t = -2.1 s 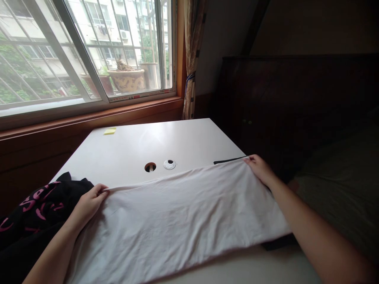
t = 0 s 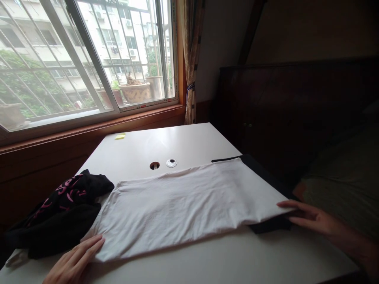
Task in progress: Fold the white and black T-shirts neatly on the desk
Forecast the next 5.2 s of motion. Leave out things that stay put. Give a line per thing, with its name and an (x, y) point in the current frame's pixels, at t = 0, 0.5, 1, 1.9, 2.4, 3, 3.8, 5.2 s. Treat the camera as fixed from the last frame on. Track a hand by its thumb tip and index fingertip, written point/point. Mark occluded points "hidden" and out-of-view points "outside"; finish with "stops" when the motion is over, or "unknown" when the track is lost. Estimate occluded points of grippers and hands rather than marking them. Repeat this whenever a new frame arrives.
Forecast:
white T-shirt: (184, 208) (182, 221) (185, 212) (188, 200) (186, 200) (183, 211) (183, 210) (185, 207)
right hand: (289, 215)/(280, 204) (322, 184)/(320, 180) (257, 146)/(258, 146) (251, 198)/(243, 186) (270, 187)/(271, 184) (245, 173)/(242, 169) (237, 161)/(240, 157) (221, 172)/(219, 162)

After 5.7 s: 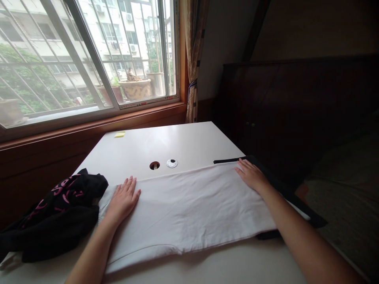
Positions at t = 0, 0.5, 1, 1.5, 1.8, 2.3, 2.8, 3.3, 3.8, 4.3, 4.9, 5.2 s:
left hand: (138, 191)/(135, 180) (132, 191)/(130, 180) (132, 191)/(131, 181) (139, 191)/(142, 180) (168, 195)/(170, 182) (154, 195)/(157, 182) (159, 199)/(159, 185) (230, 201)/(224, 183) (180, 185)/(181, 173) (140, 187)/(140, 176) (156, 191)/(157, 178) (134, 190)/(133, 178)
right hand: (236, 168)/(236, 162) (239, 168)/(238, 162) (240, 168)/(239, 163) (232, 168)/(229, 160) (208, 185)/(203, 173) (233, 176)/(231, 166) (235, 175)/(231, 167) (240, 174)/(233, 167) (239, 174)/(234, 168) (236, 173)/(232, 165) (175, 188)/(172, 175) (212, 172)/(211, 162)

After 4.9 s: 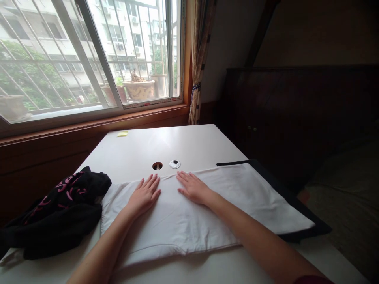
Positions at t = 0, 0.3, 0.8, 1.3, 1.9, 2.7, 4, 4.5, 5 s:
left hand: (160, 191)/(161, 178) (137, 189)/(136, 178) (136, 190)/(134, 178) (137, 190)/(139, 178) (139, 193)/(142, 181) (138, 192)/(141, 181) (140, 195)/(140, 182) (135, 193)/(135, 182) (137, 196)/(139, 184)
right hand: (179, 190)/(176, 176) (216, 174)/(214, 164) (240, 171)/(238, 166) (246, 170)/(244, 166) (246, 170)/(243, 166) (246, 170)/(243, 167) (246, 171)/(244, 167) (262, 178)/(268, 184) (290, 180)/(289, 188)

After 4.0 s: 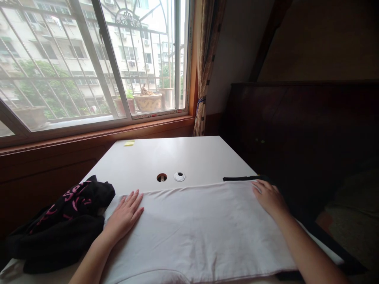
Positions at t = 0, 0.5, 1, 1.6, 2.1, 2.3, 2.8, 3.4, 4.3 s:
white T-shirt: (193, 231) (192, 233) (194, 233) (173, 236) (171, 235) (172, 234) (175, 231) (176, 227) (177, 231)
left hand: (143, 209)/(144, 194) (138, 206)/(139, 194) (140, 210)/(143, 197) (135, 208)/(139, 198) (135, 207)/(140, 198) (137, 208)/(141, 198) (162, 249)/(165, 245) (150, 274)/(153, 279) (159, 193)/(160, 191)
right hand: (255, 187)/(252, 183) (274, 197)/(281, 204) (306, 202)/(306, 211) (182, 199)/(179, 193) (196, 225)/(192, 210) (205, 221)/(199, 206) (186, 257)/(186, 251) (188, 269)/(192, 273) outside/(177, 281)

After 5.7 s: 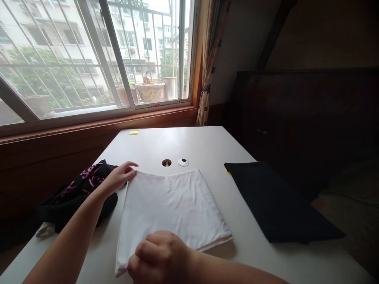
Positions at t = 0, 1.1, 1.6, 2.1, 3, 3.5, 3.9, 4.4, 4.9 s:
white T-shirt: (169, 209) (169, 215) (165, 203) (167, 200) (167, 202) (171, 217) (170, 218) (170, 217) (169, 220)
left hand: (139, 172)/(140, 168) (164, 201)/(171, 190) (160, 199)/(167, 190) (156, 246)/(151, 242) (135, 253)/(137, 262) (152, 261)/(153, 267) (191, 204)/(192, 187) (162, 196)/(161, 182) (159, 198)/(158, 184)
right hand: (131, 271)/(139, 267) (207, 258)/(192, 228) (205, 211)/(199, 201) (206, 212)/(203, 213) (209, 216)/(207, 219) (211, 224)/(220, 231) (211, 215)/(210, 217) (211, 216)/(213, 218) (177, 199)/(175, 184)

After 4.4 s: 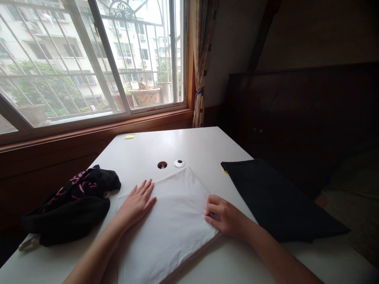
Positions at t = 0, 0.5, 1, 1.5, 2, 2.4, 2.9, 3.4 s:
right hand: (208, 218)/(209, 219) (172, 201)/(170, 186) (191, 175)/(191, 167) (197, 192)/(198, 176) (214, 216)/(205, 186) (212, 191)/(211, 175) (207, 186)/(210, 192) (216, 194)/(219, 195)

